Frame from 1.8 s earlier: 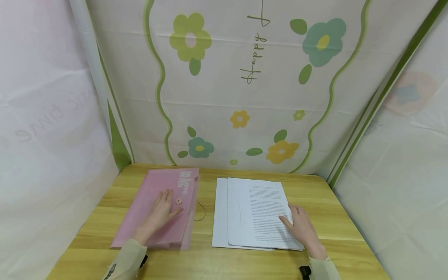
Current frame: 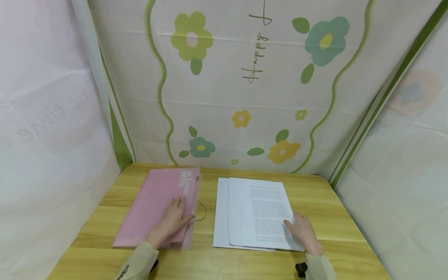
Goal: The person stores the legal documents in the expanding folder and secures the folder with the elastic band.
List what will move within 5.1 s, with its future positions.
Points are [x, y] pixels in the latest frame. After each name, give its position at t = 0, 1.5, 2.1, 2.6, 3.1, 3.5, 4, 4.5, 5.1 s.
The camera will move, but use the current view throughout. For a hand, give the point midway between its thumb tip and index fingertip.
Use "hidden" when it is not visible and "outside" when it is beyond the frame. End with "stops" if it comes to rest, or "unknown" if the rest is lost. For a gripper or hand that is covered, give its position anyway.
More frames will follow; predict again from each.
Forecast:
left hand: [187, 209] [191, 210] [190, 212] [189, 212] [187, 208] [187, 208] [187, 208] [184, 205] [179, 205]

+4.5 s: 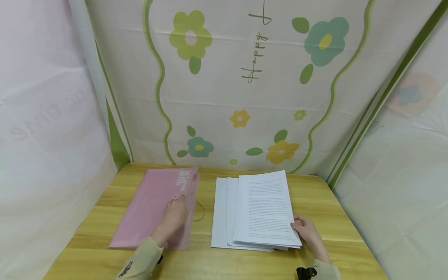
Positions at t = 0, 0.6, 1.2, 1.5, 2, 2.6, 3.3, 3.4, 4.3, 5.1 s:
printed white document sheets: [265, 208] [264, 205] [262, 204] [259, 203] [254, 203] [249, 202] [240, 199] [238, 199] [228, 198] [218, 197]
left hand: [181, 205] [176, 205] [176, 204] [175, 203] [173, 200] [171, 199] stops
right hand: [293, 223] [292, 224] [289, 223] [286, 222] [280, 222] [275, 222] [265, 216] [264, 216] [254, 214] [244, 212]

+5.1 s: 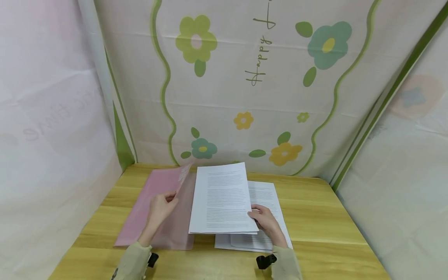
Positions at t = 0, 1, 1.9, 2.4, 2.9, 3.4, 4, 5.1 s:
printed white document sheets: [222, 198] [212, 200] [206, 202] [203, 200] [202, 198] [197, 198] [195, 198] [189, 199]
right hand: [248, 213] [236, 211] [232, 210] [230, 209] [229, 208] [224, 208] [221, 208] [210, 207]

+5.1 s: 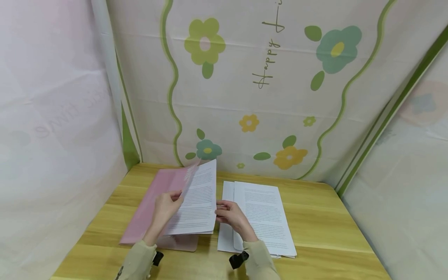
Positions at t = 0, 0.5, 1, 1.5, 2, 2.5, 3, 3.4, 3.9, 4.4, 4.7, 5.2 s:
printed white document sheets: [193, 200] [190, 200] [188, 201] [185, 201] stops
right hand: [214, 209] [208, 209] [204, 209] [199, 210] [197, 210] [193, 208] [194, 205] stops

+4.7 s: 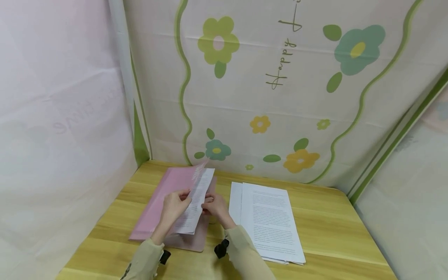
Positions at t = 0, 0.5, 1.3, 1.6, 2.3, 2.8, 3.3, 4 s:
right hand: [201, 203] [199, 202] [199, 200] [197, 199] [204, 198] [219, 201] [235, 202] [253, 208]

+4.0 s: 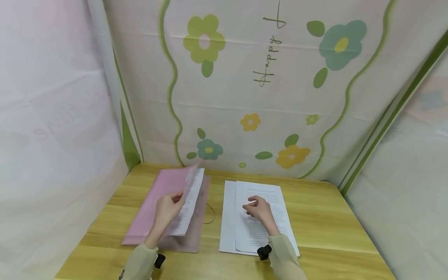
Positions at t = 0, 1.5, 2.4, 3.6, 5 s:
right hand: [246, 206] [276, 217] [285, 221] [287, 232] [288, 226]

